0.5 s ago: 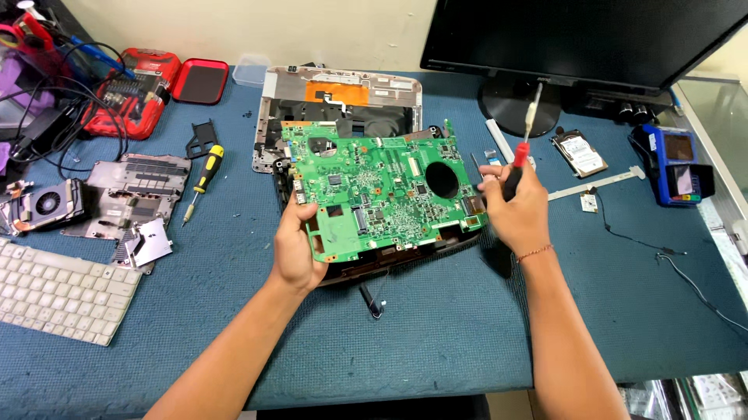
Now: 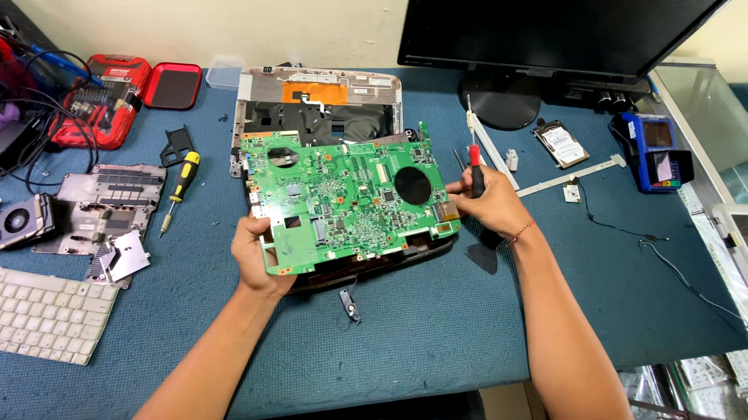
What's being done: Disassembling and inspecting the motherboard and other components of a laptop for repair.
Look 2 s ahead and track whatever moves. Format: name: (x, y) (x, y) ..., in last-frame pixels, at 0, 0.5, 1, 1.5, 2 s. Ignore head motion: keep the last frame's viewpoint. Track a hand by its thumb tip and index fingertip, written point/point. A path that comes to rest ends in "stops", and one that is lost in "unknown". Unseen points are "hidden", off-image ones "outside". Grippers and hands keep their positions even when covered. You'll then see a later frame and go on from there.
green laptop motherboard: (348, 201) (333, 207) (331, 205) stops
red and black screwdriver: (475, 159) (462, 164) (466, 163) (429, 185) (446, 170)
left hand: (269, 223)/(274, 199) (236, 231)/(251, 214) (237, 230)/(262, 205) (243, 214)/(255, 221) (249, 209)/(265, 213)
right hand: (450, 201)/(466, 187) (438, 209)/(459, 191) (442, 195)/(452, 191) (394, 233)/(425, 188) (412, 195)/(433, 192)

